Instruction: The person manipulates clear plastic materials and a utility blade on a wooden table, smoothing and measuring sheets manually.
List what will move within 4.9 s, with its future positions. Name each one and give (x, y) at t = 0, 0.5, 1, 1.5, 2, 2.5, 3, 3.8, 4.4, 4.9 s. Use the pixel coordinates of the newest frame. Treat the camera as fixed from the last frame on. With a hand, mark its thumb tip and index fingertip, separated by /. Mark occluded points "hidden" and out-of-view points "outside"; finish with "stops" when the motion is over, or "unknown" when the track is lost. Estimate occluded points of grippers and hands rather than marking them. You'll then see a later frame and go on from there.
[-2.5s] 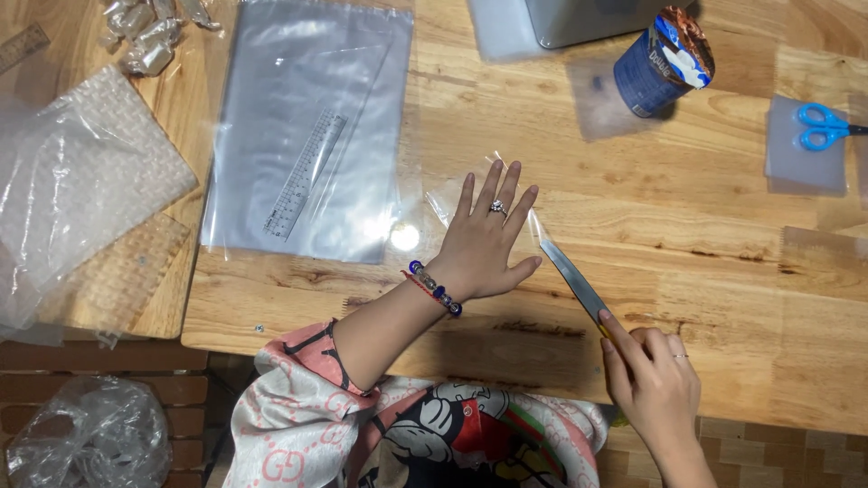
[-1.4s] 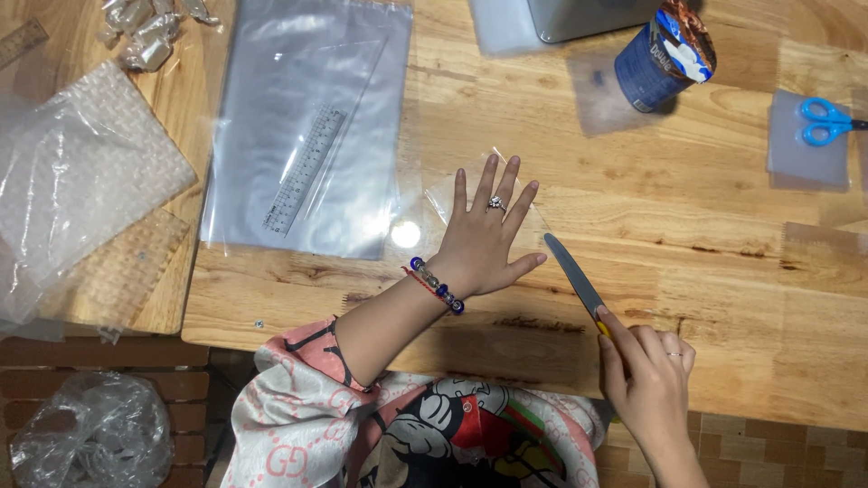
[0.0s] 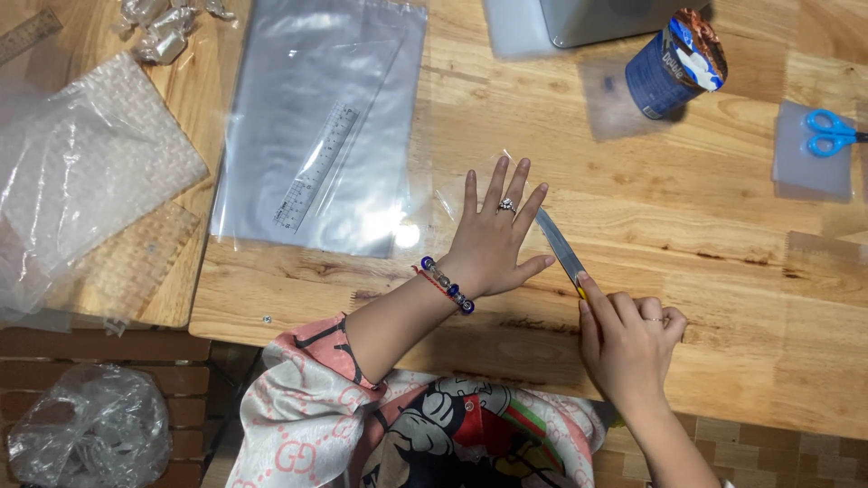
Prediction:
yellow-handled knife: (580, 282) (591, 291) (577, 278) (599, 295) (625, 304) (611, 277) (605, 270) (654, 237) (607, 246) (589, 254)
left hand: (555, 258)/(545, 184) (554, 258)/(546, 184) (554, 259)/(543, 187) (552, 258)/(546, 181) (553, 256)/(539, 180) (553, 256)/(539, 179) (555, 256)/(539, 180) (551, 252)/(538, 178) (557, 257)/(538, 177) (537, 237)/(539, 179)
right hand: (586, 301)/(585, 274) (598, 312)/(595, 289) (583, 297)/(580, 278) (601, 317)/(599, 298) (628, 321)/(628, 298) (621, 289)/(612, 273) (614, 281)/(603, 264) (671, 244)/(661, 230) (613, 257)/(605, 240) (592, 269)/(590, 252)

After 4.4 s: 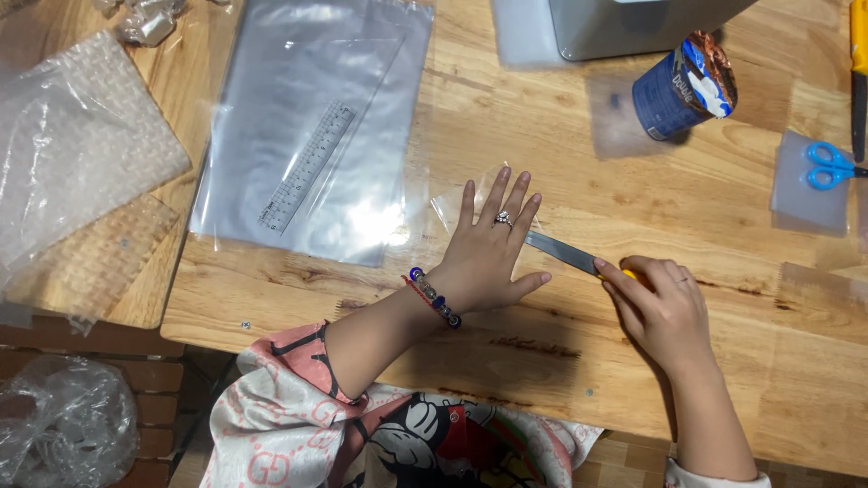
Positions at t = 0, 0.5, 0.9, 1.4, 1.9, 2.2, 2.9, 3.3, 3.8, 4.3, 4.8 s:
yellow-handled knife: (602, 268) (583, 276) (575, 283) (581, 286) (562, 272) (567, 277) (565, 267) (559, 259) (563, 258) (557, 243) (570, 198)
left hand: (551, 277)/(537, 194) (531, 255)/(537, 196) (546, 271)/(523, 186) (545, 279)/(522, 186) (545, 280)/(521, 186) unknown
right hand: (607, 280)/(600, 263) (586, 291)/(584, 273) (576, 298)/(576, 283) (580, 302)/(582, 291) (563, 282)/(562, 270) (570, 286)/(570, 277) (565, 276)/(565, 265) (560, 264)/(559, 254) (566, 268)/(565, 256) (562, 253)/(561, 241) (574, 207)/(575, 193)

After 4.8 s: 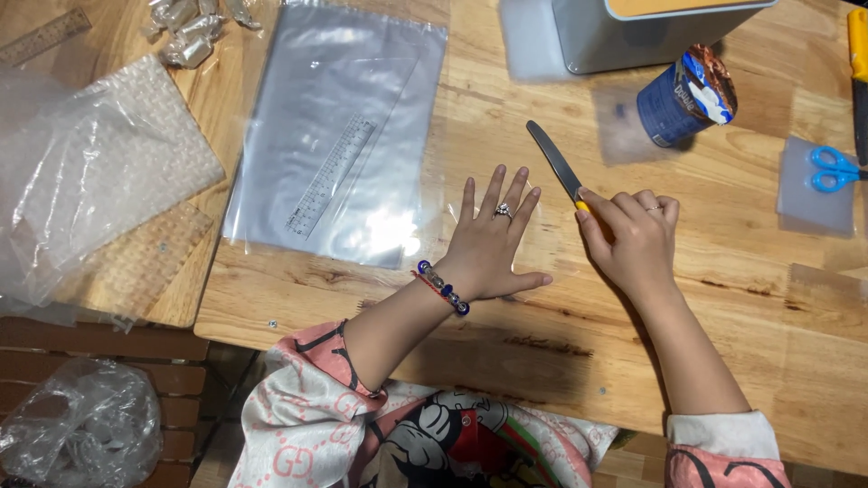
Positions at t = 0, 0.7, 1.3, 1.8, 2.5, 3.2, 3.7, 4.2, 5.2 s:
small clear plastic sheet: (506, 226) (507, 213) (503, 226) (396, 166) (337, 127) (367, 110) (417, 122) (372, 163) (381, 149)
clear plastic ruler: (331, 178) (331, 178) (331, 178) (342, 163) (337, 164) (333, 165) (332, 167) (331, 170) (335, 151)
left hand: (552, 282)/(534, 191) (492, 226)/(483, 184) (508, 225)/(512, 186) (364, 161)/(318, 133) (369, 149)/(361, 90) (374, 163)/(351, 152) (372, 161)/(393, 172) (364, 178)/(343, 151) (356, 134)/(337, 124)
right hand: (583, 211)/(584, 197) (550, 255)/(572, 231) (519, 223)/(520, 214) (420, 166)/(421, 163) (352, 87)/(346, 75) (388, 70)/(386, 72) (431, 92)/(432, 88) (400, 128)/(398, 134) (404, 145)/(397, 120)

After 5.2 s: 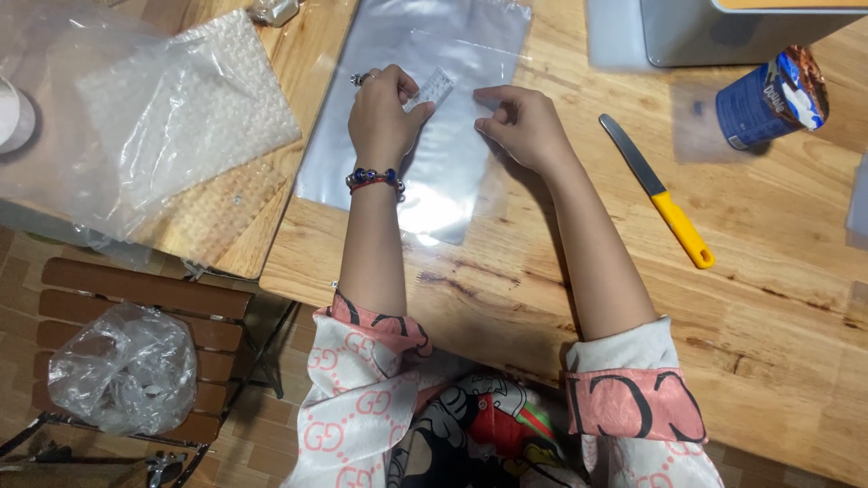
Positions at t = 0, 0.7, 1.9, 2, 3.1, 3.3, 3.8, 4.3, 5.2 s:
small clear plastic sheet: (454, 125) (575, 225) (582, 227) (593, 230) (593, 224) (591, 224) stops
left hand: (430, 108)/(414, 96) (573, 142)/(589, 130) (582, 247)/(587, 227) (587, 246)/(590, 224) (588, 257)/(625, 189) (595, 251)/(616, 171) (597, 206)/(596, 184) (588, 254)/(602, 197) (589, 262)/(601, 198)
right hand: (479, 123)/(475, 97) (616, 203)/(610, 196) (673, 213)/(663, 220) (642, 232)/(651, 230) (624, 234)/(616, 226) (616, 236)/(616, 222) (608, 239)/(611, 221) (604, 249)/(619, 211) (592, 282)/(624, 189)

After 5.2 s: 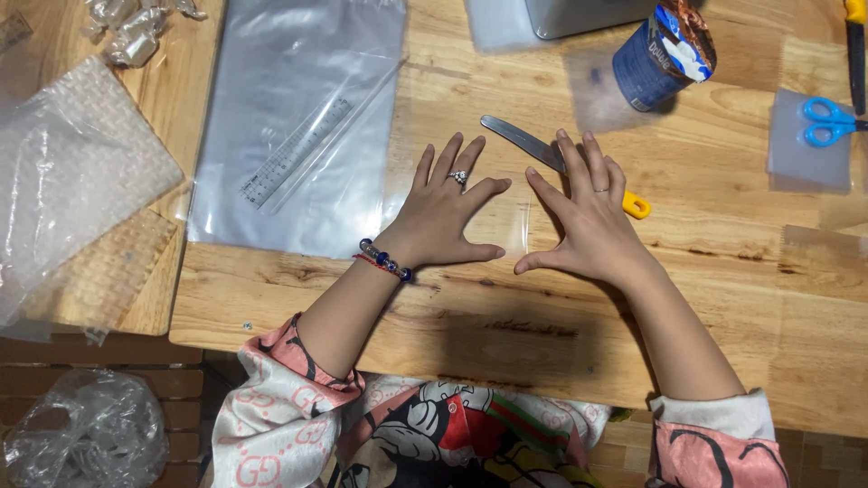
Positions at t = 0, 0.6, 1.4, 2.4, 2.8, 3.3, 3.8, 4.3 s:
yellow-handled knife: (564, 165) (598, 276) (542, 335) (538, 325) (528, 307) (539, 313) (534, 292) (524, 297)
right hand: (510, 275)/(527, 174) (594, 306)/(608, 267) (545, 365)/(547, 331) (539, 350)/(544, 321) (527, 330)/(532, 302) (539, 333)/(544, 308) (534, 317)/(539, 286) (526, 324)/(527, 294)

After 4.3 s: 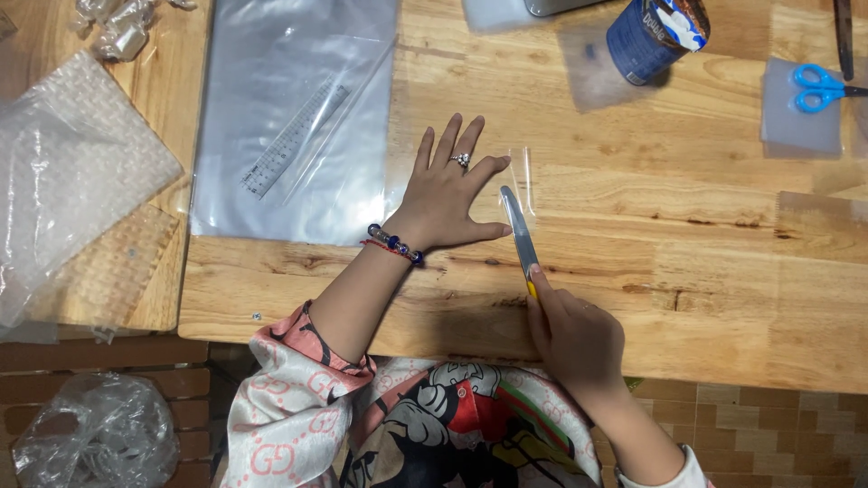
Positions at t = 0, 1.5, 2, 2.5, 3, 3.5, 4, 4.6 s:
yellow-handled knife: (530, 272) (542, 241) (548, 236) (557, 205) (562, 180) stops
left hand: (510, 233)/(504, 165) (510, 233)/(504, 165) (510, 234)/(504, 164) (510, 234)/(504, 164) (512, 231)/(510, 152) (503, 232)/(505, 150) (509, 226)/(512, 146) (509, 182)/(503, 177)
right hand: (533, 300)/(532, 270) (544, 267)/(543, 242) (551, 262)/(553, 235) (554, 227)/(559, 199) (526, 221)/(528, 212) (695, 418)/(695, 431) (728, 399)/(725, 409) (834, 428)/(858, 433)

